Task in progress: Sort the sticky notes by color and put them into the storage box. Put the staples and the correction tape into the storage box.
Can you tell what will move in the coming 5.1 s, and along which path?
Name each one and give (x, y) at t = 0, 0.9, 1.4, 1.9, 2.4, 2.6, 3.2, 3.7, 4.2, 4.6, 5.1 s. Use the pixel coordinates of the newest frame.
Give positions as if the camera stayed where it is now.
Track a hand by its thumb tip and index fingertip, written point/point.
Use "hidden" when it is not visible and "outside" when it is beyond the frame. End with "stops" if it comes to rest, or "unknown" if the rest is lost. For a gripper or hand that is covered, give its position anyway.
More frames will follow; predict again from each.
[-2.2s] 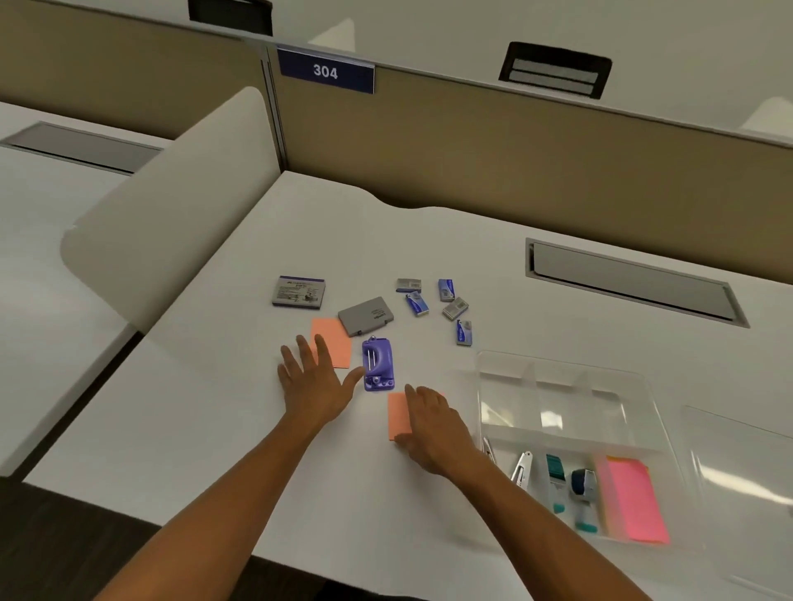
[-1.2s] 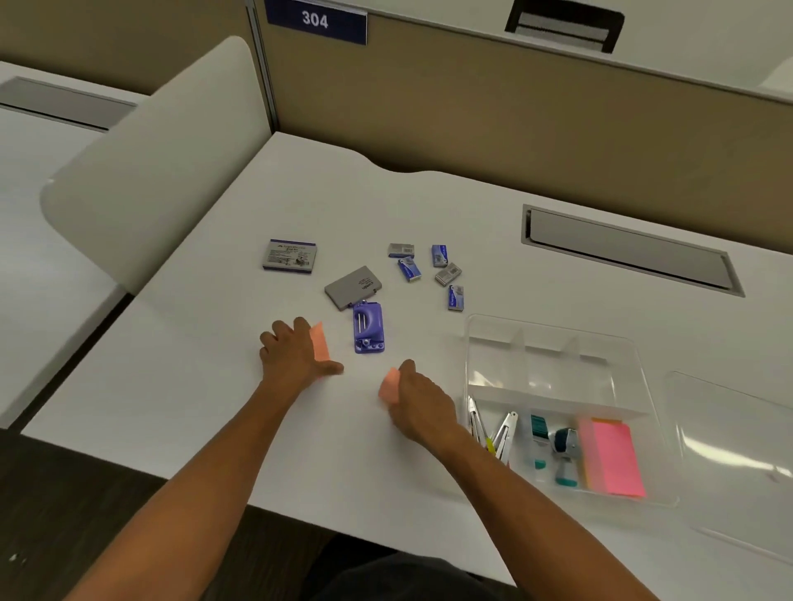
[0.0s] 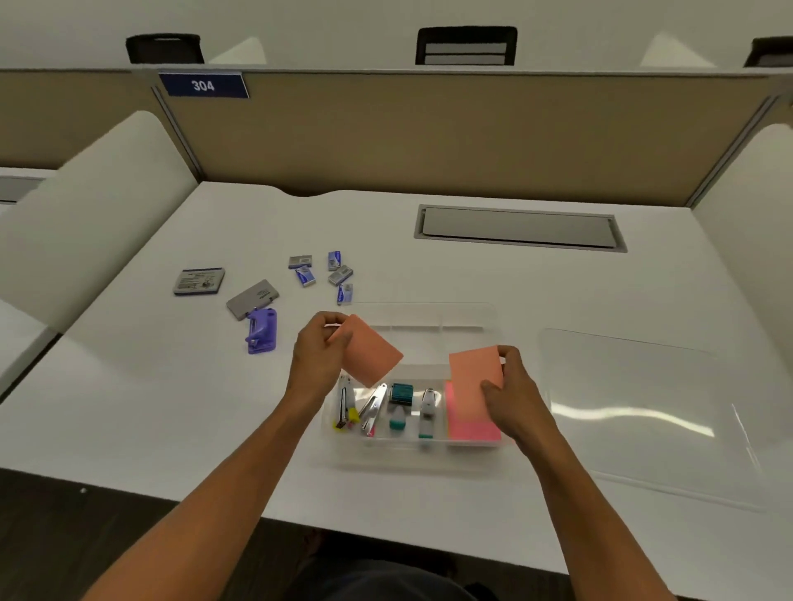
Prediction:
orange sticky note pad: (367, 351) (467, 384) (479, 407) (461, 410) stops
orange sticky note pad: (475, 378) (479, 427) hidden hidden hidden hidden hidden hidden hidden hidden hidden
flat blue case with label: (198, 281) (198, 281) (198, 281) (198, 281) (198, 281) (198, 281) (198, 281) (208, 282) (204, 287) (192, 275) (265, 280)
flat gray case: (252, 299) (252, 299) (252, 299) (252, 299) (252, 299) (252, 299) (252, 299) (248, 298) (247, 301) (256, 283) (314, 292)
left hand: (348, 326)/(347, 318) (455, 353)/(464, 347) (467, 378)/(470, 362) (421, 349)/(420, 337) (310, 324)/(310, 313) (276, 323)/(272, 312) (215, 313)/(222, 280) (214, 301)/(211, 270) (211, 301)/(195, 290) (198, 288)/(192, 289) (274, 293)/(264, 277)
right hand: (489, 383)/(490, 355) (503, 401)/(492, 380) (515, 384)/(512, 367) (455, 373)/(453, 357) (349, 347)/(351, 332) (310, 341)/(313, 327) (255, 324)/(267, 303) (233, 317)/(261, 281) (234, 325)/(249, 285) (242, 308)/(258, 264) (300, 317)/(322, 264)

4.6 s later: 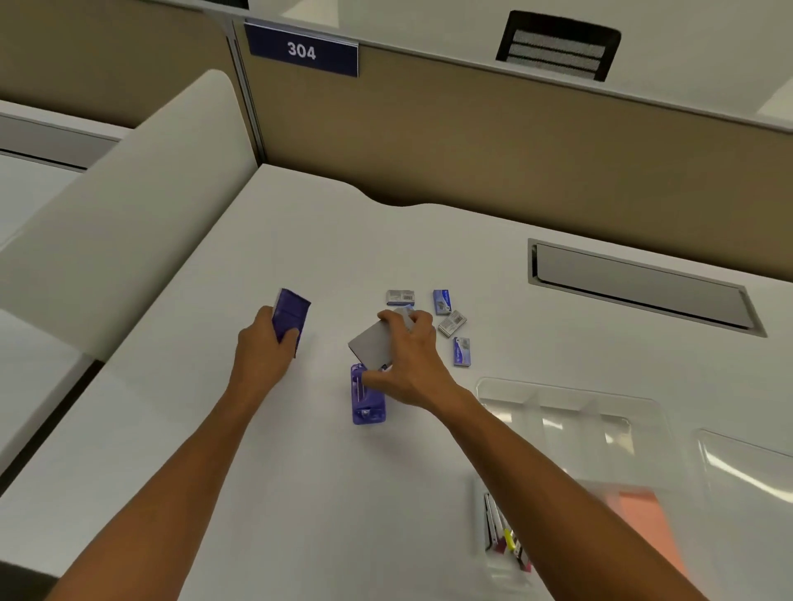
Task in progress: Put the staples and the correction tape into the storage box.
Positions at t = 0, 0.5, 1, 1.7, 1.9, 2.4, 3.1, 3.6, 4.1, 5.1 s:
flat blue case with label: (290, 317) (406, 352) (524, 400) (527, 411) (526, 417) (513, 430) (486, 444) hidden hidden hidden
flat gray case: (378, 342) (471, 376) (585, 415) (608, 432) (600, 430) (583, 431) (500, 420) (474, 411) (471, 425) (477, 423)
purple hole punch: (367, 395) (367, 395) (367, 395) (367, 395) (367, 395) (367, 395) (367, 395) (367, 395) (367, 395) (384, 358)
left hand: (292, 332)/(284, 332) (412, 367)/(396, 341) (509, 416)/(516, 375) (505, 436)/(505, 399) (515, 446)/(510, 404) (511, 447)/(500, 413) (480, 434)/(460, 406) (454, 437)/(449, 404) (449, 426)/(440, 393) (394, 369)/(374, 334)
right hand: (361, 376)/(380, 315) (454, 411)/(483, 341) (564, 442)/(607, 383) (585, 456)/(635, 399) (578, 455)/(629, 397) (564, 461)/(609, 394) (499, 458)/(501, 408) (477, 452)/(477, 406) (483, 423)/(473, 399) (445, 362)/(460, 310)

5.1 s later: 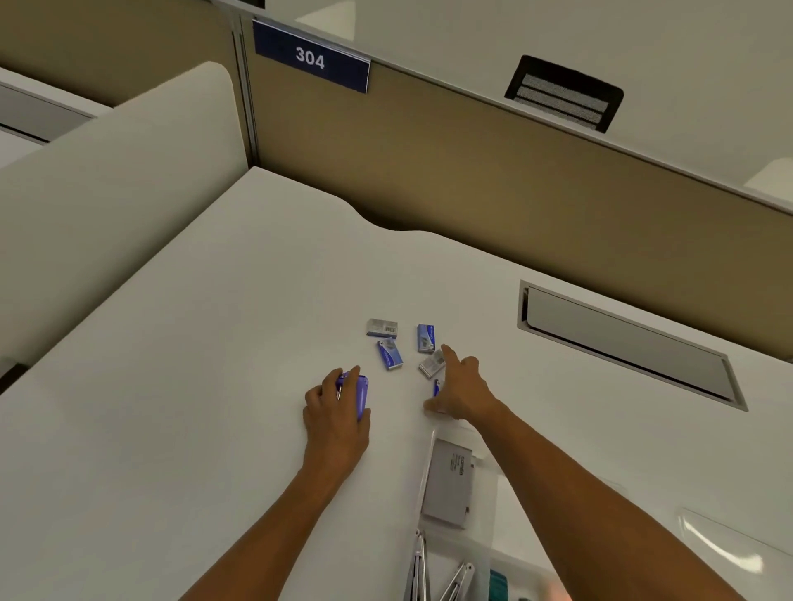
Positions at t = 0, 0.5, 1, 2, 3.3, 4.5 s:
purple hole punch: (356, 395) (364, 381) (367, 393) (406, 407) (539, 511) (528, 509)
small blue staple box: (437, 389) (441, 395) (445, 401) (549, 440) (620, 544) (573, 543)
small blue staple box: (431, 364) (419, 368) (442, 371) (549, 400) (604, 502) (566, 506)
left hand: (366, 408)/(349, 367) (374, 401)/(353, 353) (378, 412)/(356, 372) (409, 420)/(388, 376) (550, 507)/(529, 461) (531, 514)/(520, 489)
right hand: (422, 405)/(444, 349) (409, 383)/(432, 355) (442, 395)/(453, 367) (538, 422)/(561, 391) (593, 526)/(613, 490) (557, 537)/(558, 513)

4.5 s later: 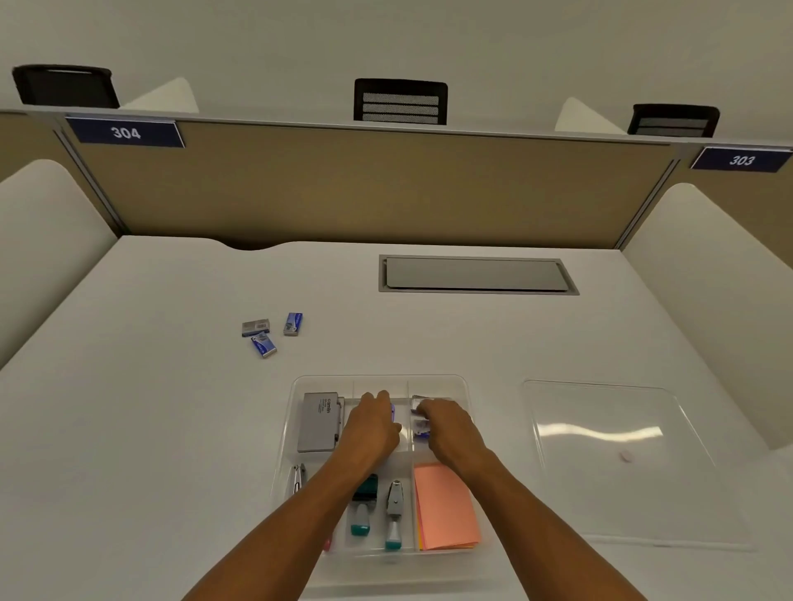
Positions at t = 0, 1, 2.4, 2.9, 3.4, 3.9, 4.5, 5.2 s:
purple hole punch: (390, 419) (369, 435) stops
small blue staple box: (264, 344) (264, 344) (260, 349) (262, 367) (261, 367) (263, 363) stops
small blue staple box: (292, 323) (292, 323) (288, 322) (299, 347) (302, 354) (303, 355) (303, 355) (302, 342)
left hand: (400, 424)/(388, 409) (347, 378)/(329, 356) (273, 359)/(262, 335) (268, 373)/(260, 359) (265, 379)/(248, 348) (269, 365)/(249, 343) (268, 370)/(252, 354) (269, 370)/(254, 349)
right hand: (418, 432)/(419, 415) (395, 373)/(398, 366) (292, 347)/(285, 315) (296, 350)/(299, 342) (302, 358)/(302, 351) (301, 359)/(302, 351) (303, 362)/(302, 353) (295, 353)/(302, 325)

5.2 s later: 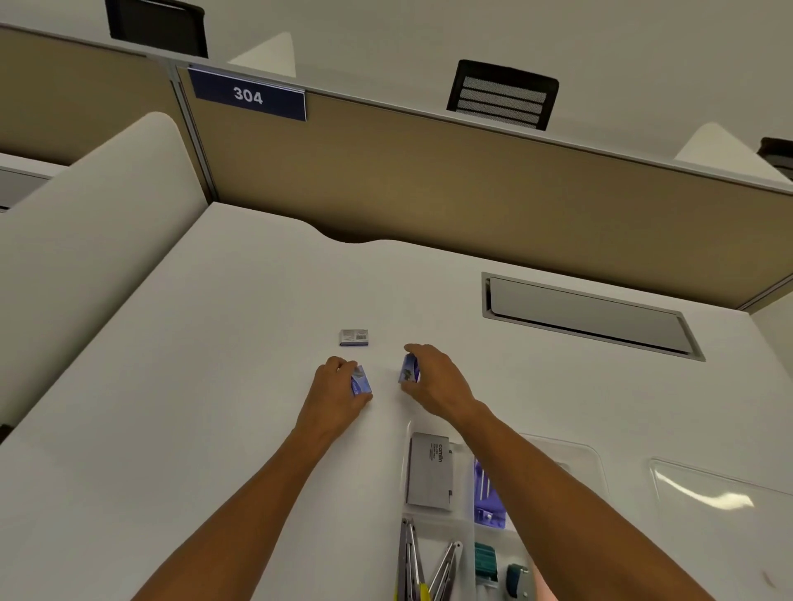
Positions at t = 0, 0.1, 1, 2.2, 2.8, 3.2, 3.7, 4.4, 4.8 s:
small blue staple box: (359, 380) (366, 383) (553, 492) hidden hidden hidden hidden hidden hidden
small blue staple box: (409, 368) (418, 369) (594, 505) hidden hidden hidden hidden hidden hidden
small blue staple box: (353, 337) (353, 337) (353, 337) (353, 337) (353, 337) (353, 337) (350, 344) (366, 376) (452, 388)
left hand: (371, 394)/(354, 365) (378, 396)/(358, 365) (568, 515)/(560, 475) (459, 444)/(439, 405) (369, 447)/(340, 408) (367, 448)/(343, 412) stops
right hand: (402, 381)/(410, 348) (409, 381)/(417, 350) (584, 514)/(581, 477) (514, 458)/(518, 416) (403, 418)/(405, 379) (353, 390)/(359, 354) (355, 370)/(357, 345) (361, 385)/(364, 369) (444, 399)/(448, 378)

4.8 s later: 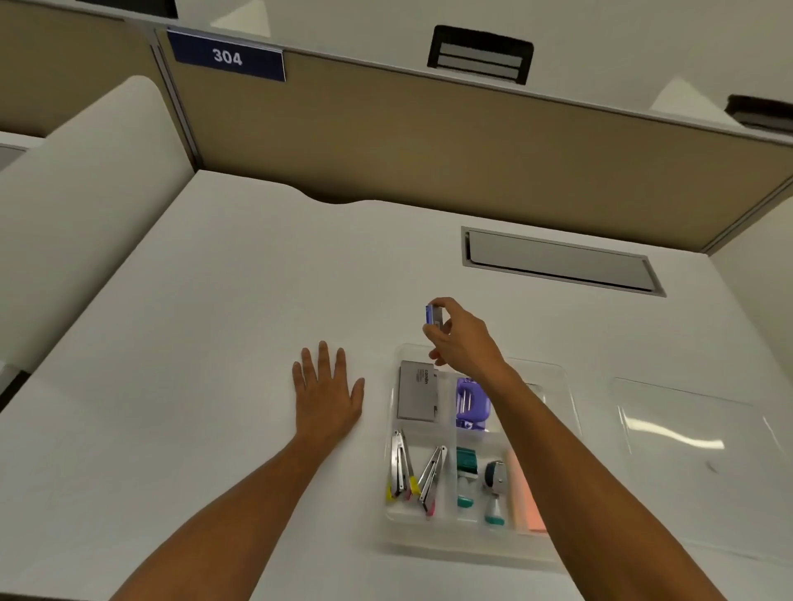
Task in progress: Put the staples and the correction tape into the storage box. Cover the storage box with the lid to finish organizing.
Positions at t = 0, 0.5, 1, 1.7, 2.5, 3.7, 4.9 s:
small blue staple box: (434, 316) (553, 377) (540, 401) (542, 417) hidden hidden hidden
clear plastic lid: (706, 465) (706, 465) (706, 465) (706, 465) (706, 465) (662, 495) (717, 483)
left hand: (358, 381)/(336, 353) (380, 376)/(368, 363) (402, 397)/(384, 381) (473, 399)/(444, 366) (685, 516)/(666, 462) (672, 598)/(661, 594) outside
right hand: (427, 325)/(430, 308) (540, 394)/(551, 362) (527, 417)/(537, 397) (566, 427)/(575, 398) (699, 523)/(711, 492) outside/(716, 596) outside

